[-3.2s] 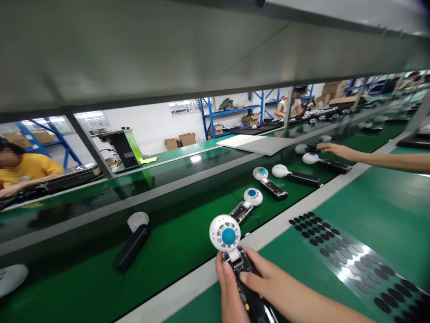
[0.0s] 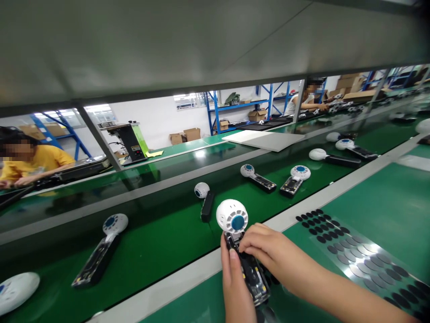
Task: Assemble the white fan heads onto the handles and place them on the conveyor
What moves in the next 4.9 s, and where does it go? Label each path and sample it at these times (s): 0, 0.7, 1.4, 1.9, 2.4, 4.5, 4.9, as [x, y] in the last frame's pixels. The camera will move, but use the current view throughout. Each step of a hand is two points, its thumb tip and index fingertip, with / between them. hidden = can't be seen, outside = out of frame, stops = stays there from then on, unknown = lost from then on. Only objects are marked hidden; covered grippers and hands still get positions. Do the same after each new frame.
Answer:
white-headed fan with black handle: [242, 251] [241, 250] [242, 249] [241, 250] [242, 250] [309, 165] [309, 165]
right hand: [246, 246]/[240, 257] [252, 249]/[247, 252] [246, 248]/[241, 256] stops

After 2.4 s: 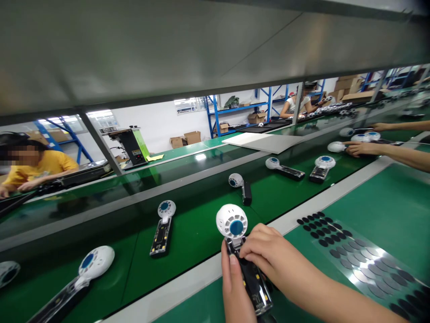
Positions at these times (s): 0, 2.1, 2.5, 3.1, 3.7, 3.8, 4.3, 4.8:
white-headed fan with black handle: [242, 256] [306, 169] stops
white-headed fan with black handle: [242, 188] hidden hidden [246, 276] [247, 266] [248, 266] [248, 265] [247, 261]

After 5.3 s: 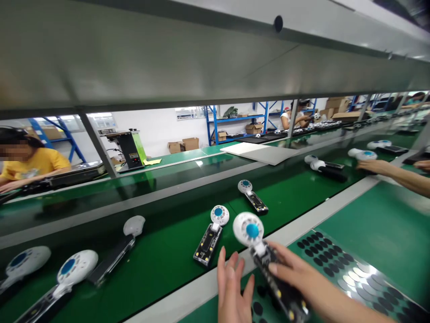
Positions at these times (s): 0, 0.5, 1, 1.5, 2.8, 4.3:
white-headed fan with black handle: [267, 262] [290, 188] stops
white-headed fan with black handle: [253, 196] [256, 193] [226, 269] [231, 272] [235, 274] [286, 179]
white-headed fan with black handle: [211, 235] [211, 235] [211, 235] [211, 235] [211, 235] [283, 197]
left hand: [228, 259]/[222, 251] [221, 261]/[226, 253] [224, 263]/[213, 252] [219, 260]/[211, 248] [226, 261]/[218, 246] [225, 262]/[231, 252]
right hand: [265, 257]/[257, 241] [257, 198]/[258, 193] [268, 297]/[253, 275] [272, 312]/[268, 314] [242, 270]/[240, 277] [275, 206]/[275, 199]

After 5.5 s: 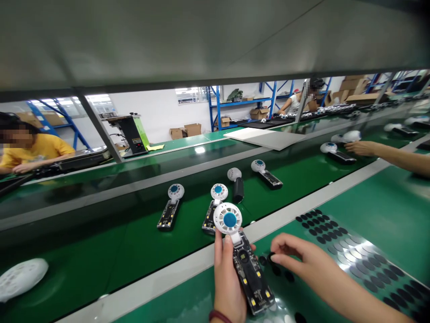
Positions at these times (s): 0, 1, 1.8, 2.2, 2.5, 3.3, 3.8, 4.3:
white-headed fan with black handle: [241, 257] [243, 257] [245, 253] [251, 220] [259, 179] stops
white-headed fan with black handle: [236, 184] [236, 184] [236, 184] [236, 184] [266, 165] [234, 251] [241, 257] [243, 262]
left hand: [227, 235]/[219, 225] [231, 235]/[222, 226] [231, 236]/[221, 226] [215, 232]/[210, 225] [218, 232]/[216, 224] [229, 235]/[218, 223] [236, 235]/[222, 225] [233, 234]/[231, 224]
right hand: [269, 256]/[273, 261] [251, 255]/[249, 266] [248, 254]/[241, 232] [245, 214]/[242, 207] [255, 171]/[257, 169] [275, 288]/[260, 277] [277, 270]/[271, 270] [251, 254]/[252, 265]

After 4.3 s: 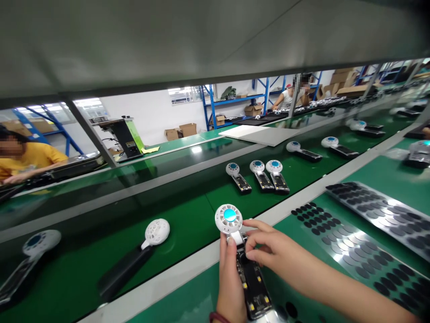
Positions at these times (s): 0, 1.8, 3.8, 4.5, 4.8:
white-headed fan with black handle: [242, 259] [184, 319] stops
white-headed fan with black handle: [277, 176] [264, 279] [256, 280] [254, 280] [258, 284]
left hand: [231, 233]/[229, 222] [240, 244]/[236, 234] [238, 259]/[234, 248] [233, 254]/[241, 248] [248, 265]/[235, 247]
right hand: [249, 252]/[251, 262] outside/[280, 280] unknown

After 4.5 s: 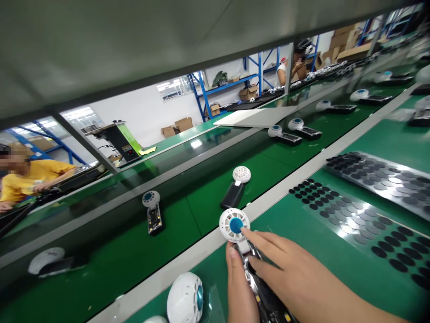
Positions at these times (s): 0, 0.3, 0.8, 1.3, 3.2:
white-headed fan with black handle: [249, 260] [252, 262] [227, 236] [197, 186] [223, 181]
white-headed fan with black handle: [236, 187] [236, 187] [248, 172] [266, 190] [242, 269]
left hand: [229, 239]/[239, 232] [244, 247]/[234, 232] [231, 230]/[212, 220] [220, 174]/[222, 175] [245, 286]/[217, 251]
right hand: [264, 282]/[247, 267] [279, 257]/[255, 256] [231, 181]/[237, 171] [262, 217]/[259, 183] [248, 254]/[247, 255]

